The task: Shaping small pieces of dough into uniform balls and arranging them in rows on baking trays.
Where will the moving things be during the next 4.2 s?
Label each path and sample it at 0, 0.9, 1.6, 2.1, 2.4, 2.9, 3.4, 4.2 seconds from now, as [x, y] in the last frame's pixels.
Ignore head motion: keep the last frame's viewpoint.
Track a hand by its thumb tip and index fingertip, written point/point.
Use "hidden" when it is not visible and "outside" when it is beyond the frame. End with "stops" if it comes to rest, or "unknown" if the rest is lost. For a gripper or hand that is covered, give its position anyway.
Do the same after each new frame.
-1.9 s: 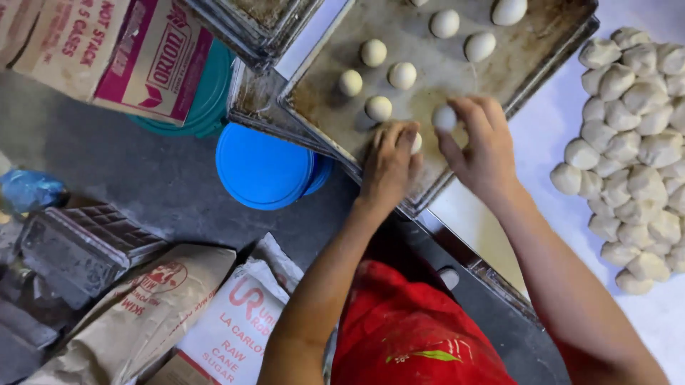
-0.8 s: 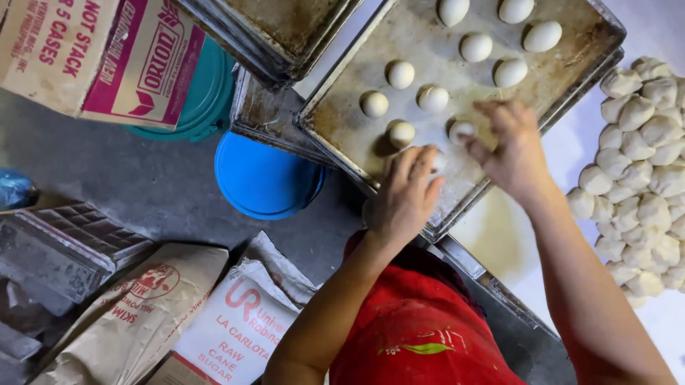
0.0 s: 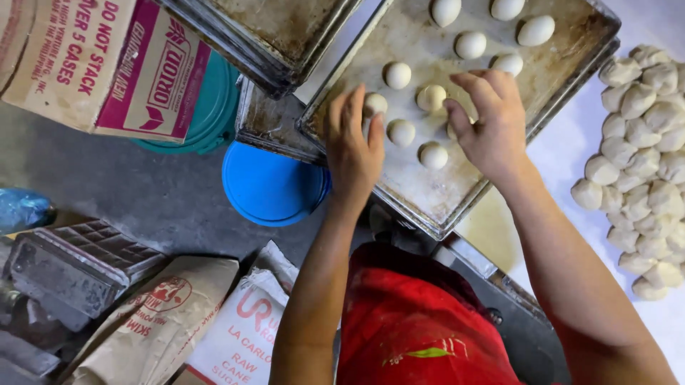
metal baking tray with twelve dough balls: [458, 91] [440, 80] [447, 178] [444, 165] [443, 184] [417, 331] outside [514, 384]
left hand: [377, 114]/[362, 87] [302, 107]/[301, 104] [369, 287]/[370, 290] [358, 298]/[364, 291] [350, 291]/[356, 286] outside [582, 369]/[639, 364] [596, 372]/[651, 377]
right hand: [451, 99]/[455, 78] [452, 239]/[462, 208] [507, 325]/[504, 316] [497, 289]/[482, 278] [487, 315]/[472, 290] outside outside outside

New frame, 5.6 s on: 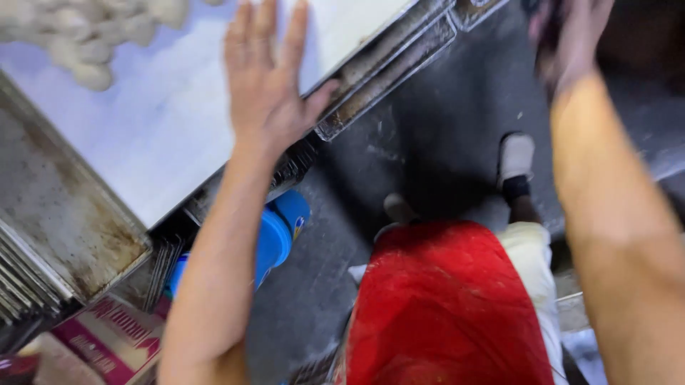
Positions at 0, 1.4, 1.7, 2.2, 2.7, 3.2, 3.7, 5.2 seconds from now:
left hand: [340, 88]/[305, 17] [152, 113]/[147, 130] [154, 111]/[151, 127] [112, 157]/[110, 128] [119, 144]/[123, 147] [118, 140]/[118, 137] [111, 175]/[120, 172] [85, 160]/[87, 147]

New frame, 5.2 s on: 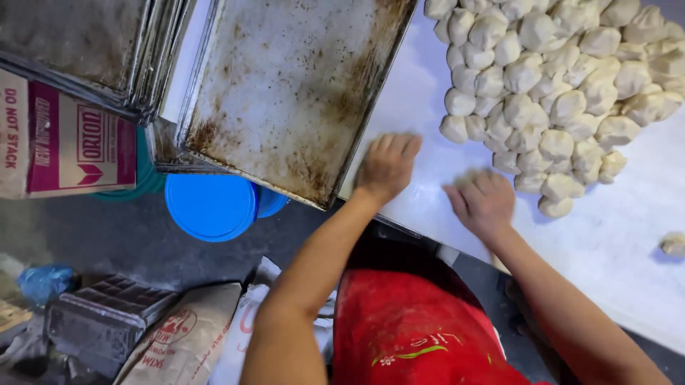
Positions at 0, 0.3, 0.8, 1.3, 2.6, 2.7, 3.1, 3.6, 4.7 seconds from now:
stained metal baking tray: [294, 86] [294, 86] [294, 86] [294, 86] [294, 86] [294, 86] [294, 86] [328, 71] [288, 88]
small dough ball: hidden hidden hidden hidden [231, 129] [230, 116] [228, 104] [212, 113] [219, 118]
small dough ball: hidden [478, 212] [485, 203] [465, 179] [289, 141] [234, 88] [232, 75] [232, 91] [232, 91]
left hand: [412, 149]/[416, 141] [406, 169]/[408, 157] [408, 159]/[410, 148] [425, 139]/[425, 133] [240, 137]/[215, 120] [234, 123]/[208, 106] [230, 121]/[209, 102] [212, 122]/[192, 104] [425, 184]/[425, 177]
right hand: [450, 189]/[469, 198] [457, 223]/[475, 226] [460, 210]/[479, 216] [452, 185]/[471, 192] [284, 153]/[275, 133] [236, 107]/[222, 87] [229, 94]/[211, 63] outside [558, 215]/[581, 214]

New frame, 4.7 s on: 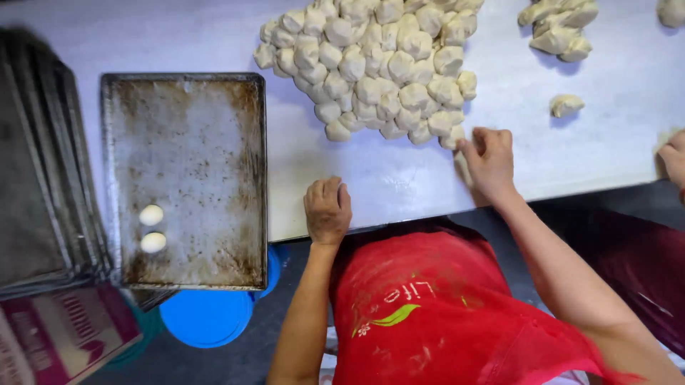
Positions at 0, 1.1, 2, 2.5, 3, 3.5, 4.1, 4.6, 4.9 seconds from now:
small dough ball: [453, 137] [447, 120] hidden hidden hidden hidden hidden hidden hidden
small dough ball: hidden hidden hidden hidden [375, 183] [397, 182] hidden hidden hidden
left hand: [342, 186]/[338, 181] [440, 124]/[449, 112] [309, 166]/[310, 166] [317, 169]/[319, 167] [319, 184]/[320, 181] [314, 194]/[314, 188] [303, 155]/[299, 148] [312, 136]/[310, 131] [306, 177]/[304, 170]
right hand: [458, 144]/[473, 133] [425, 200]/[431, 194] [349, 178]/[364, 171] [349, 172]/[369, 173] [360, 200]/[375, 195] [381, 203]/[397, 195] [351, 177]/[371, 172] [338, 166]/[356, 160] [377, 186]/[396, 180]

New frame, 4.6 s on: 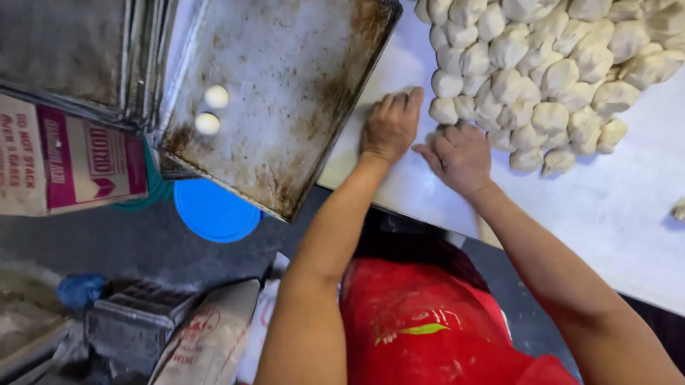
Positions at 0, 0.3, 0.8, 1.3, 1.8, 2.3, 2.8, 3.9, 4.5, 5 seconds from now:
small dough ball: hidden hidden hidden hidden [363, 183] [240, 149] stops
small dough ball: hidden hidden [447, 161] [442, 166] [450, 213] [246, 125] stops
small dough piece: hidden hidden hidden hidden hidden hidden hidden [660, 82] [628, 139] [607, 177]
left hand: [414, 112]/[414, 105] [384, 150]/[386, 142] [405, 135]/[406, 130] [408, 130]/[412, 124] [351, 199]/[354, 175] [234, 149]/[211, 141] [281, 174]/[268, 158] [437, 166]/[436, 163] [418, 173]/[417, 172] [406, 166]/[405, 172]
right hand: [421, 155]/[441, 158] [448, 194]/[469, 199] [427, 179]/[447, 185] [434, 177]/[444, 181] [450, 227]/[445, 204] [247, 135]/[233, 114] [389, 190]/[396, 189] [657, 98]/[670, 80] [631, 131]/[647, 134] [630, 168]/[625, 178]

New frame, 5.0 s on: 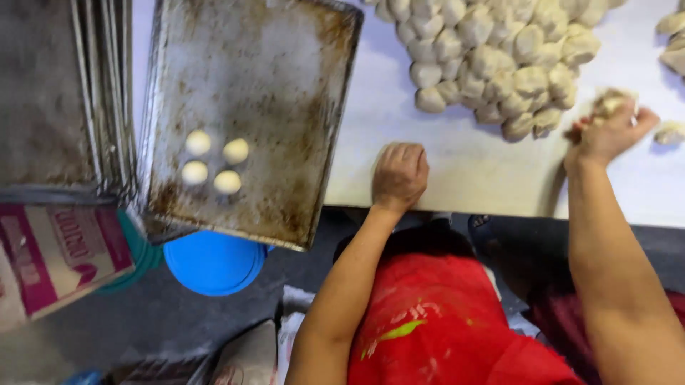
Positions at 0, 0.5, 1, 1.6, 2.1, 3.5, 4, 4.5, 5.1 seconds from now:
small dough piece: [610, 106] [416, 160] [433, 163] [452, 166] [470, 167] [482, 161] [487, 163] [466, 146] hidden
small dough piece: hidden [409, 178] [388, 175] hidden hidden hidden hidden hidden hidden
left hand: [420, 150]/[419, 156] [420, 166]/[411, 147] [393, 178]/[380, 148] [394, 170]/[394, 170] [390, 172]/[393, 162] [392, 159]/[391, 149] [396, 158]/[392, 154] [398, 142]/[394, 146] [408, 141]/[403, 134]
right hand: [632, 92]/[628, 103] [426, 192]/[432, 150] [409, 174]/[403, 156] [435, 177]/[451, 175] [449, 177]/[469, 177] [462, 180]/[480, 179] [468, 184]/[487, 182] [451, 166]/[471, 164] [441, 173]/[461, 169]

